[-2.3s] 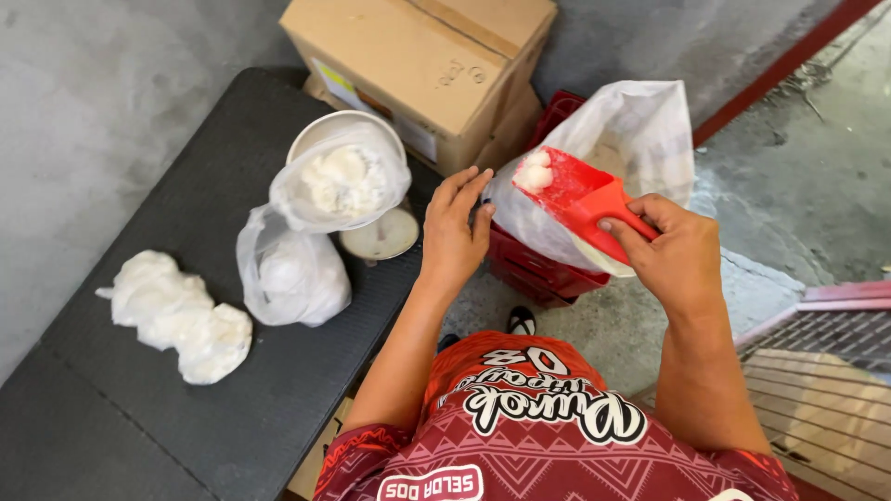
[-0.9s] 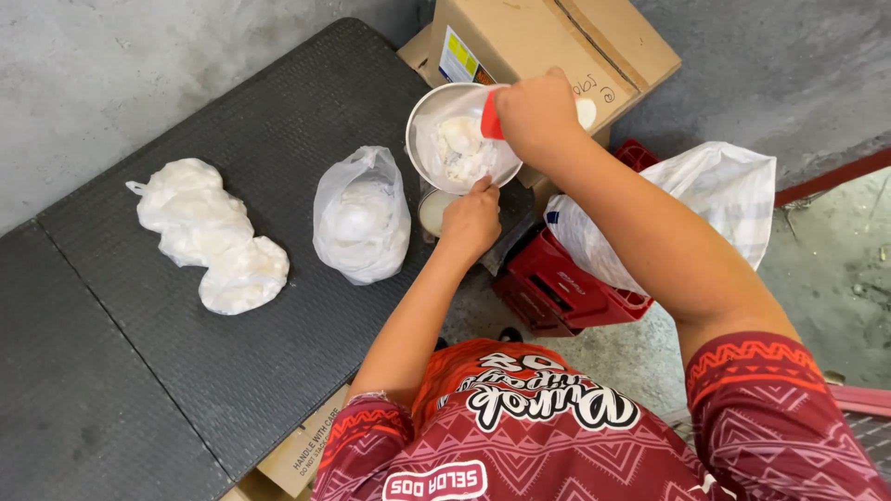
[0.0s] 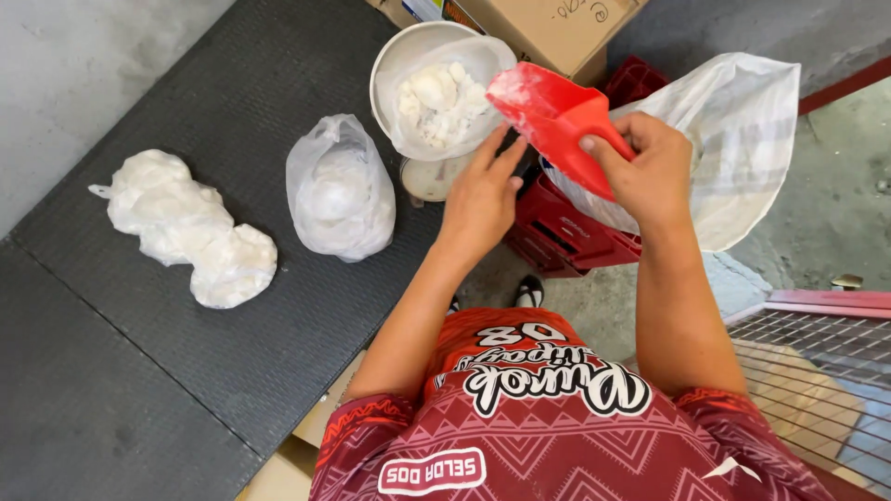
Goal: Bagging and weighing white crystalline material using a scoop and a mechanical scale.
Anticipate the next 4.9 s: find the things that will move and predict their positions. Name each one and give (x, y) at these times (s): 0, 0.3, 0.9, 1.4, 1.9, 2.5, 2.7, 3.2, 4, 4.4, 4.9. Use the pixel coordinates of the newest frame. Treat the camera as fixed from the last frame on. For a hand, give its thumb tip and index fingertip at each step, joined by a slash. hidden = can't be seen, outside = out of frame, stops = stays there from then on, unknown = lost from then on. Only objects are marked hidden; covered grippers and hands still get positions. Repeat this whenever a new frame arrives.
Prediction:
red plastic scoop: (557, 122) (645, 125) (806, 162) (743, 180) (706, 162) (685, 181) (710, 182) (772, 194) (677, 157) (570, 133) (445, 113)
left hand: (511, 182)/(521, 136) (581, 182)/(593, 145) (708, 173)/(712, 157) (680, 191)/(700, 160) (683, 185)/(697, 164) (687, 182)/(702, 162) (687, 182)/(699, 163) (694, 175)/(708, 149) (573, 161)/(578, 126) (474, 170)/(466, 132) (442, 176)/(408, 138)
right hand: (588, 140)/(601, 138) (668, 152)/(677, 156) (823, 190)/(846, 187) (754, 200)/(766, 189) (717, 174)/(717, 176) (701, 201)/(702, 195) (724, 199)/(730, 192) (793, 214)/(802, 198) (723, 172)/(732, 159) (605, 149)/(619, 135) (478, 125)/(478, 121)

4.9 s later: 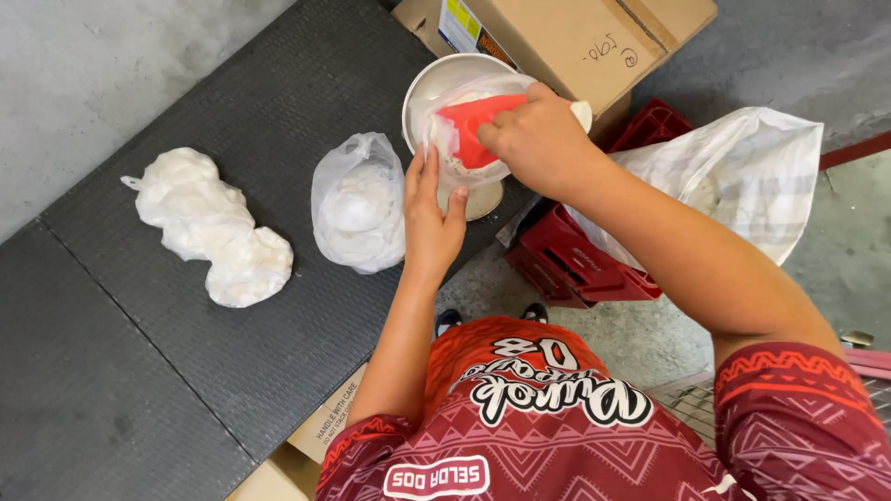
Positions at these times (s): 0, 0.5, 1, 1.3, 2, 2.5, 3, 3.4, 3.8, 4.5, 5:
red plastic scoop: (473, 128) (509, 116) (578, 155) (651, 163) (881, 219) (860, 229) (735, 235) (708, 235) (706, 229) (779, 228) (823, 200)
left hand: (463, 188)/(434, 148) (461, 187)/(421, 137) (513, 186)/(489, 134) (594, 193)/(583, 140) (753, 222)/(769, 172) (773, 221)/(787, 179) (713, 226)/(735, 202) (714, 226)/(738, 203) (712, 223)/(739, 202) (716, 210)/(740, 183) (716, 171)/(733, 120)
right hand: (503, 143)/(504, 140) (523, 140)/(540, 129) (604, 181)/(616, 179) (676, 194)/(687, 196) outside (879, 259)/outside (750, 255)/(758, 247) (716, 254)/(725, 246) (714, 246)/(721, 240) (794, 249)/(804, 243) (843, 237)/(851, 237)

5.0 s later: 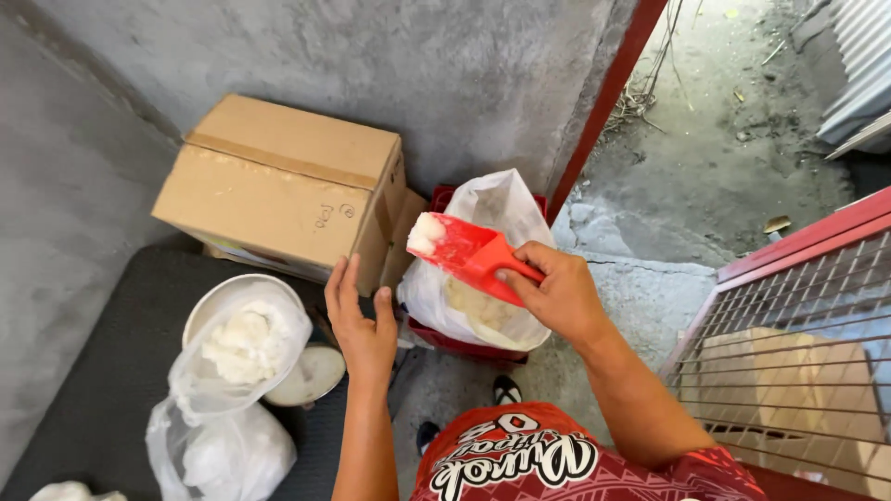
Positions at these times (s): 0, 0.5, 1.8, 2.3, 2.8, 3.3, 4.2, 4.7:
red plastic scoop: (471, 256) (370, 296) (181, 363) (289, 338) (478, 259) (508, 285) (473, 246) (464, 246)
left hand: (382, 287)/(355, 254) (312, 353)/(278, 326) (223, 436)/(165, 425) (255, 407)/(196, 390) (404, 333)/(371, 302) (440, 332)/(426, 304) (443, 340)/(426, 311) (440, 341)/(424, 313)
right hand: (502, 274)/(514, 266) (405, 307)/(417, 297) (210, 365)/(214, 351) (324, 342)/(331, 341) (513, 280)/(522, 283) (527, 300)/(541, 286) (485, 251)/(486, 252) (476, 254)/(479, 253)

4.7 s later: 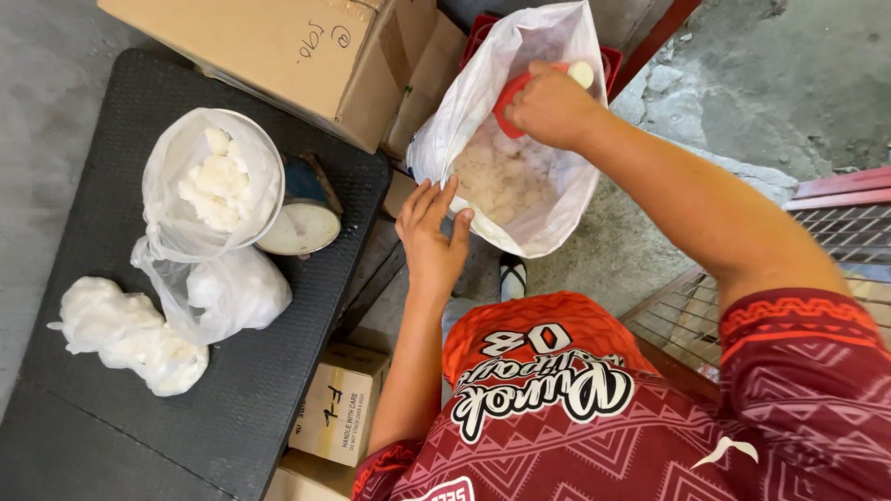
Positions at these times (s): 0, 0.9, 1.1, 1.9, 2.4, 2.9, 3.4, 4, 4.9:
red plastic scoop: (515, 104) (519, 104) (504, 140) (500, 178) (498, 175) (519, 136) (499, 138) (487, 149) (481, 195)
left hand: (469, 214)/(456, 180) (466, 212)/(454, 182) (468, 212)/(453, 180) (469, 213)/(453, 179) (470, 210)/(454, 176) (470, 209)/(453, 176) (471, 211)/(453, 177) (473, 210)/(456, 176) (369, 224)/(337, 193)
right hand: (529, 117)/(532, 117) (536, 127)/(544, 124) (526, 144)/(530, 147) (516, 179)/(520, 161) (510, 169)/(523, 156) (535, 146)/(547, 135) (521, 144)/(523, 134) (500, 161)/(512, 150) (523, 206)/(528, 194)

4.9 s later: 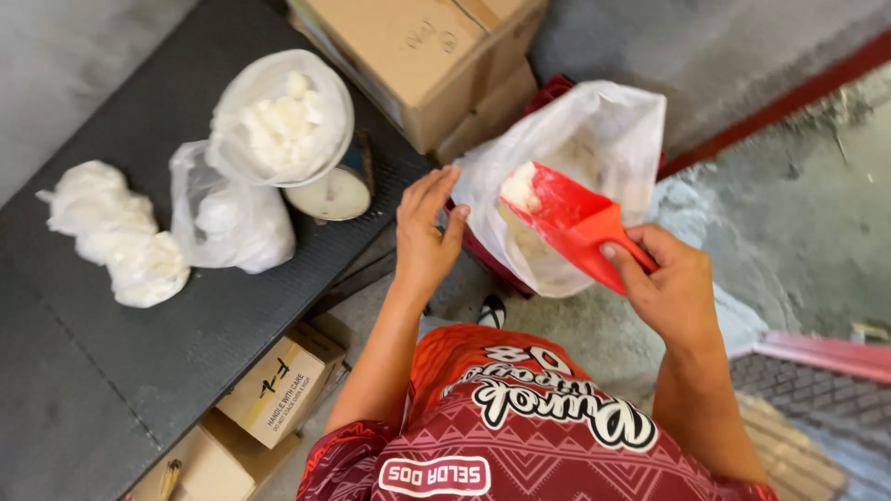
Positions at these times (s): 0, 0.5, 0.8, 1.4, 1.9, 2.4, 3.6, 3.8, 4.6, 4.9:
red plastic scoop: (574, 223) (438, 199) (330, 171) (279, 116) (289, 121) (437, 137) (595, 219) (560, 203) (574, 224) (532, 236)
left hand: (462, 207)/(452, 168) (352, 217)/(330, 180) (265, 215)/(232, 182) (256, 197)/(232, 160) (236, 191)/(207, 156) (329, 200)/(306, 165) (524, 241)/(532, 214) stops
right hand: (609, 246)/(615, 238) (479, 216)/(488, 204) (366, 185)/(380, 173) (307, 104)/(306, 101) (316, 130)/(333, 121) (467, 161)/(475, 165) (608, 236)/(623, 222) (571, 221)/(581, 215) (592, 248)/(595, 246) (534, 266)/(547, 252)

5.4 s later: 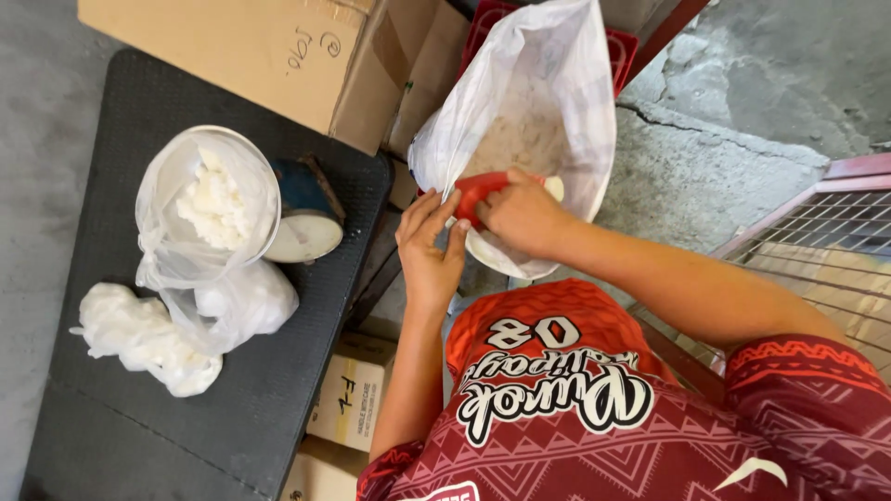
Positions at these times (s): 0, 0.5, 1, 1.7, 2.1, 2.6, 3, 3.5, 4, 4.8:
red plastic scoop: (476, 195) (499, 183) (510, 153) (512, 109) (495, 163) (498, 158) (483, 155) (508, 170) (537, 142) (507, 152)
left hand: (465, 222)/(457, 191) (469, 219)/(456, 188) (466, 218)/(452, 187) (463, 216)/(450, 184) (462, 215)/(449, 184) (461, 216)/(448, 185) (463, 216)/(451, 183) (456, 209)/(443, 174) (456, 212)/(452, 179) (455, 227)/(458, 202)
right hand: (496, 221)/(497, 217) (517, 222)/(536, 195) (530, 188)/(554, 177) (520, 144)/(542, 125) (502, 177)/(524, 166) (503, 164)/(520, 156) (491, 168)/(513, 159) (526, 174)/(551, 170) (540, 155)/(560, 150) (515, 154)/(533, 150)

